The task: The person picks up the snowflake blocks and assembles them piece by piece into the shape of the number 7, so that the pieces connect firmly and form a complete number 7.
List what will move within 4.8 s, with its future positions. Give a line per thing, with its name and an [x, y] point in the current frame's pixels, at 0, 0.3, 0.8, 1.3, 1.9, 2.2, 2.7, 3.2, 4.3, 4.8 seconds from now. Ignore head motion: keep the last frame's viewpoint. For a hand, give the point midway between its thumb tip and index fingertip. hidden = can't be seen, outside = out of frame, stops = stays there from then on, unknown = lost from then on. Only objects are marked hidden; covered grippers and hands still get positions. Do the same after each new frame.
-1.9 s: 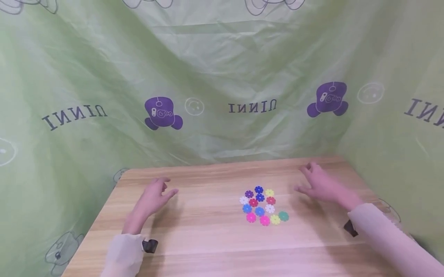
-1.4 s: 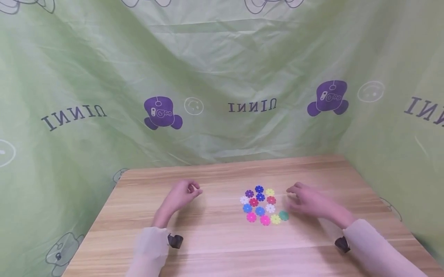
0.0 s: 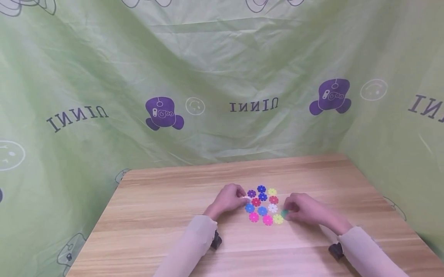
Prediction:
white snowflake block: [247, 199] [247, 199] [241, 201] [241, 207] [245, 208] [246, 209] [245, 211] [244, 212] [238, 214] [237, 214]
green snowflake block: [285, 214] [285, 214] [280, 204] [261, 203] [252, 206] [252, 208] [251, 209] [249, 210] [245, 212] [244, 212]
left hand: [248, 200] [247, 201] [242, 201] [240, 208] [244, 208] [245, 210] [245, 212] [243, 213] [238, 213] [237, 213]
right hand: [286, 217] [286, 217] [282, 206] [263, 206] [258, 210] [257, 212] [255, 214] [254, 214] [273, 193] [274, 193]

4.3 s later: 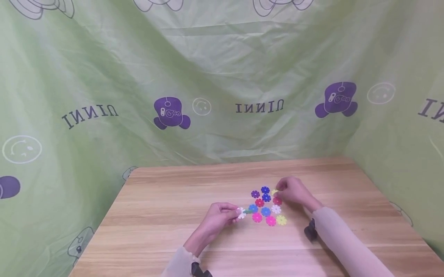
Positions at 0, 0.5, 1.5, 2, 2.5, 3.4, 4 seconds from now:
yellow snowflake block: [275, 192] [276, 192] [264, 192] [256, 204] [252, 207] stops
right hand: [277, 194] [278, 194] [269, 194] [260, 204] [255, 207] [253, 209] [258, 202]

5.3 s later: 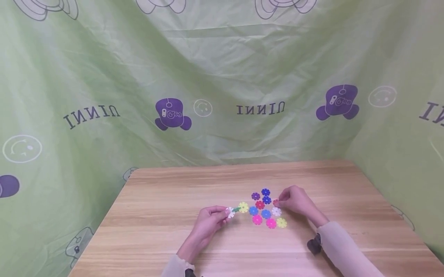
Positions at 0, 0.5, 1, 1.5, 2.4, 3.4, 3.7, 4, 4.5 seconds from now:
red snowflake block: [277, 202] [277, 202] [270, 197] [253, 203] [250, 207] stops
right hand: [279, 205] [278, 205] [274, 199] [256, 205] [252, 210] [266, 205] [275, 208] [276, 212] [278, 213]

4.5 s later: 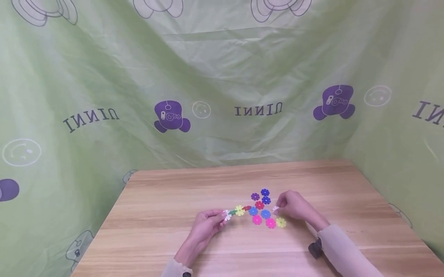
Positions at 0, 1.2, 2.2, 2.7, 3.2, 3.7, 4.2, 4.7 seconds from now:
white snowflake block: [227, 215] [224, 215] [227, 216] [227, 216] [233, 228] [237, 231] [230, 224] [230, 223]
green snowflake block: [232, 212] [230, 212] [232, 213] [233, 213] [237, 222] [239, 223] [230, 216] [229, 215]
yellow snowflake block: [239, 210] [237, 209] [239, 211] [240, 211] [243, 217] [242, 216] [230, 209] [229, 208]
red snowflake block: [247, 208] [245, 207] [247, 209] [246, 209] [247, 211] [244, 208] [230, 202] [229, 200]
white snowflake block: [276, 209] [268, 206] [254, 206] [253, 207] [251, 205] [246, 204] [230, 196] [228, 196]
left hand: [227, 215] [224, 215] [227, 216] [228, 216] [233, 229] [237, 234] [230, 228] [229, 228]
right hand: [278, 213] [270, 208] [257, 208] [256, 208] [253, 205] [255, 202] [276, 209] [279, 223]

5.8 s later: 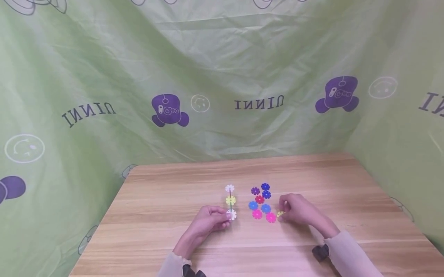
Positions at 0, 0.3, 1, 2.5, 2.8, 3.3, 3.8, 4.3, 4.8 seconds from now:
yellow snowflake block: [280, 214] [272, 216] [251, 211] [244, 213] [244, 215] [239, 214] stops
right hand: [281, 218] [274, 216] [256, 214] [246, 218] [249, 216] [267, 211] [270, 220] stops

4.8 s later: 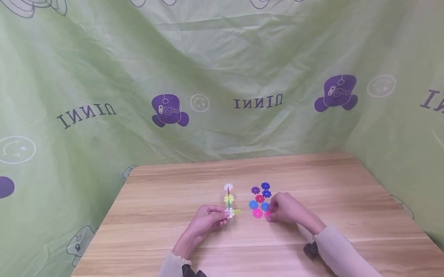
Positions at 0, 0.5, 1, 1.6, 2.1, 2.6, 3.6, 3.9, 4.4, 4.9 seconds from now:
white snowflake block: [230, 213] [230, 211] [233, 212] [235, 213] [236, 215] [233, 211] [223, 203] [219, 203] stops
green snowflake block: [229, 205] [230, 203] [233, 204] [235, 206] [236, 207] [233, 204] [225, 197] [221, 196] stops
yellow snowflake block: [229, 199] [229, 196] [232, 197] [234, 199] [236, 201] [233, 197] [227, 190] [224, 190] stops
red snowflake block: [229, 192] [229, 190] [232, 191] [234, 191] [236, 193] [233, 189] [228, 184] [225, 184] stops
yellow snowflake block: [237, 212] [238, 210] [240, 211] [242, 212] [243, 214] [240, 211] [231, 205] [227, 204] stops
pink snowflake block: [268, 215] [263, 216] [252, 212] [251, 212] [250, 215] [248, 212] [238, 208] [234, 207] stops
right hand: [270, 219] [266, 216] [255, 211] [254, 212] [251, 214] [249, 211] [255, 204] [264, 206] [266, 208] [266, 209]

